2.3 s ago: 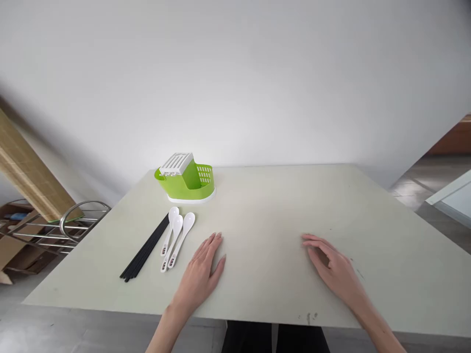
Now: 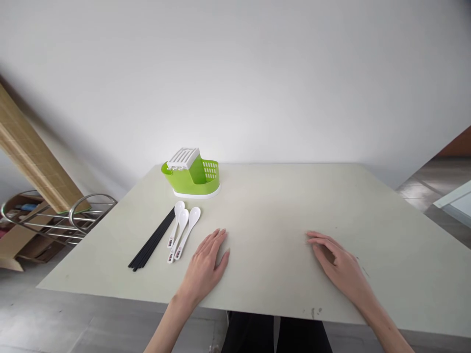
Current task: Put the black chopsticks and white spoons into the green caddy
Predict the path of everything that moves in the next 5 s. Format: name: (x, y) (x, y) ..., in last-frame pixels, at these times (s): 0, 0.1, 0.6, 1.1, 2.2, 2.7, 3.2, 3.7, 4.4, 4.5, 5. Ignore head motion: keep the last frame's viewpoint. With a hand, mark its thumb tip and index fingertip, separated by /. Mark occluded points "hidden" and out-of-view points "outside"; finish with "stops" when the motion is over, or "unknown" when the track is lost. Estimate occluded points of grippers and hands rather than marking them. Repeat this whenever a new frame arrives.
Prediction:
green utensil caddy: (191, 176) (191, 176) (191, 176) (191, 175) (229, 173) (255, 172) (274, 173) stops
white spoon: (188, 230) (188, 230) (188, 230) (188, 230) (188, 230) (188, 230) (188, 230) (188, 230) (217, 219) (234, 218) (307, 220)
white spoon: (180, 232) (180, 232) (180, 232) (180, 232) (180, 232) (180, 232) (180, 232) (180, 232) (208, 216) (225, 215) (298, 216)
white spoon: (176, 223) (176, 223) (176, 223) (176, 223) (176, 223) (176, 223) (176, 223) (188, 217) (203, 209) (218, 209) (287, 210)
left hand: (227, 254)/(230, 233) (223, 249)/(226, 231) (176, 185)/(167, 167) (178, 182)/(175, 159) (213, 185)/(221, 157) (241, 183)/(252, 154) (263, 184)/(276, 157) (204, 204)/(203, 190) (218, 237)/(221, 216) (234, 237)/(237, 217) (310, 244)/(310, 222)
right hand: (315, 246)/(307, 245) (314, 246)/(307, 245) (314, 246)/(306, 245) (313, 246)/(305, 244) (313, 246)/(305, 244) (314, 245)/(305, 244) (314, 245)/(306, 244) (314, 246)/(306, 245) (314, 246)/(307, 245) (314, 246)/(307, 245) (324, 241)/(320, 230)

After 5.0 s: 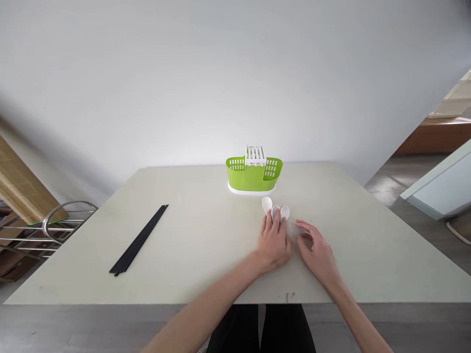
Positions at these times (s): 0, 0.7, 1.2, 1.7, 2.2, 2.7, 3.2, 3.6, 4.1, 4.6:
white spoon: (284, 217) (280, 229) stops
white spoon: (276, 214) (274, 229) stops
white spoon: (267, 209) (266, 219) stops
pair of black chopsticks: (137, 238) (158, 212) (204, 208) (235, 211) (228, 235) (226, 235) (223, 235) (204, 233) (195, 220) (212, 209)
pair of black chopsticks: (139, 240) (161, 212) (205, 208) (238, 211) (229, 238) stops
pair of black chopsticks: (141, 241) (163, 212) (207, 208) (240, 211) (232, 238) stops
left hand: (288, 239)/(287, 218) (166, 235)/(163, 213) (211, 240)/(209, 217) (248, 233)/(240, 216) (227, 228)/(223, 212) (226, 231)/(224, 215) (227, 231)/(221, 212) (204, 230)/(204, 231) (180, 232)/(186, 235) (215, 210)/(213, 214)
right hand: (298, 235)/(296, 225) (300, 237)/(299, 225) (299, 238)/(297, 228) (298, 237)/(295, 227) (298, 238)/(295, 228) (298, 236)/(296, 227) (287, 198)/(284, 188) (273, 185)/(268, 172) (273, 198)/(266, 185) (244, 196)/(240, 192)

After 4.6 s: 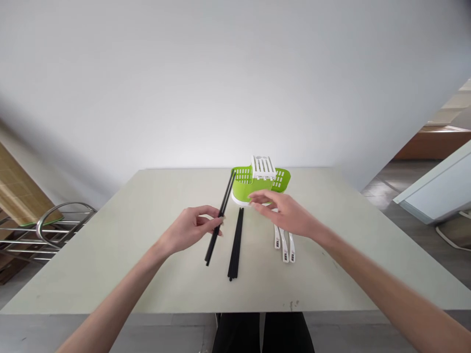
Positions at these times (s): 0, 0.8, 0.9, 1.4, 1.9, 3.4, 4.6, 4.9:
pair of black chopsticks: (221, 217) (240, 232) (242, 230) (250, 224) (294, 216) (240, 163) stops
left hand: (226, 219)/(221, 221) (234, 252)/(237, 260) (235, 252)/(237, 261) (240, 245)/(240, 254) (253, 193)/(250, 177) (202, 217)/(203, 219) (204, 217)/(204, 219) (228, 226)/(229, 228)
right hand: (254, 204)/(248, 200) (247, 205)/(245, 219) (249, 204)/(247, 218) (262, 201)/(258, 213) (302, 205)/(296, 215) (235, 154)/(239, 161) (252, 153)/(246, 149) (284, 228)/(276, 229)

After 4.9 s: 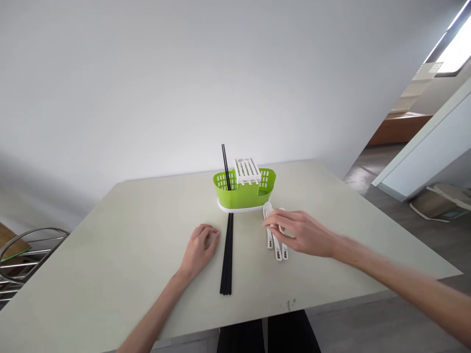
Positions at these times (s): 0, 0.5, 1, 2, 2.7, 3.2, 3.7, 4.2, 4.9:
pair of black chopsticks: (227, 253) (221, 253) (193, 258) (205, 152) (225, 166) (229, 167) stops
pair of black chopsticks: (230, 253) (230, 253) (230, 253) (230, 253) (230, 253) (230, 253) (230, 253) (220, 218) (211, 160)
left hand: (218, 234)/(219, 235) (222, 236)/(219, 239) (197, 240)/(193, 246) (203, 143)/(199, 146) (228, 168)/(223, 169) (215, 172)/(211, 166) (233, 237)/(228, 234) (210, 226)/(214, 227) (208, 157)/(205, 156)
right hand: (273, 229)/(265, 231) (319, 228)/(316, 230) (320, 230)/(317, 231) (318, 230)/(314, 232) stops

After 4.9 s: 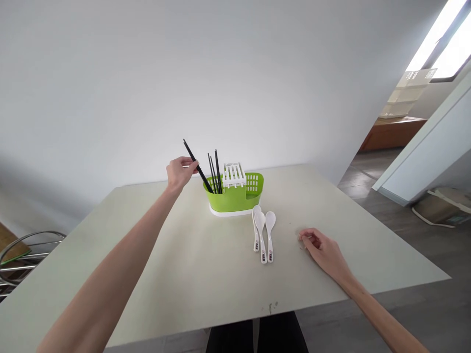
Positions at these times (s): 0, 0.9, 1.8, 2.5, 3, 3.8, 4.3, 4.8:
white spoon: (269, 234) (269, 234) (272, 235) (249, 188) (208, 179) (208, 179) (211, 184) (211, 184)
pair of black chopsticks: (197, 166) (201, 176) stops
left hand: (198, 163)/(195, 162) (207, 171)/(204, 172) (178, 224)/(179, 227) stops
right hand: (303, 237)/(301, 238) (303, 236)/(301, 237) (269, 217)/(273, 219) (253, 161)/(261, 169) (201, 167)/(206, 170) (198, 180)/(198, 174) (267, 250)/(278, 247) (258, 232)/(266, 238)

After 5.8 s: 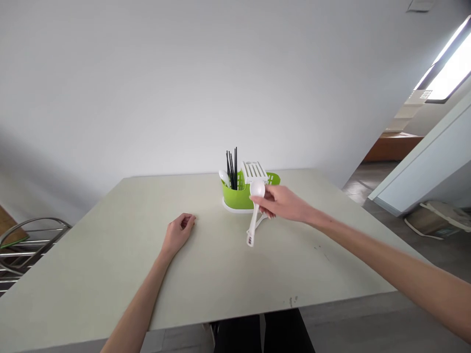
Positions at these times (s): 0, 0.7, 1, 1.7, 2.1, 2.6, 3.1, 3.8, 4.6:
white spoon: (255, 211) (225, 179) stops
white spoon: (261, 220) (261, 220) (261, 220) (262, 219) (239, 216) (242, 168) (227, 180) (231, 183) (231, 183)
left hand: (195, 217)/(195, 221) (196, 219)/(197, 224) (196, 219)/(197, 224) (197, 218)/(197, 222) (197, 219)/(197, 222) (196, 219)/(197, 224) (196, 220)/(197, 225) (196, 220)/(197, 225) (211, 197)/(210, 190)
right hand: (251, 202)/(261, 206) (227, 184)/(227, 185) (223, 185)/(228, 182) (267, 213)/(271, 214) (258, 200)/(259, 206) (264, 159)/(252, 154) (238, 192)/(232, 185) (248, 203)/(244, 201) (271, 214)/(263, 208)

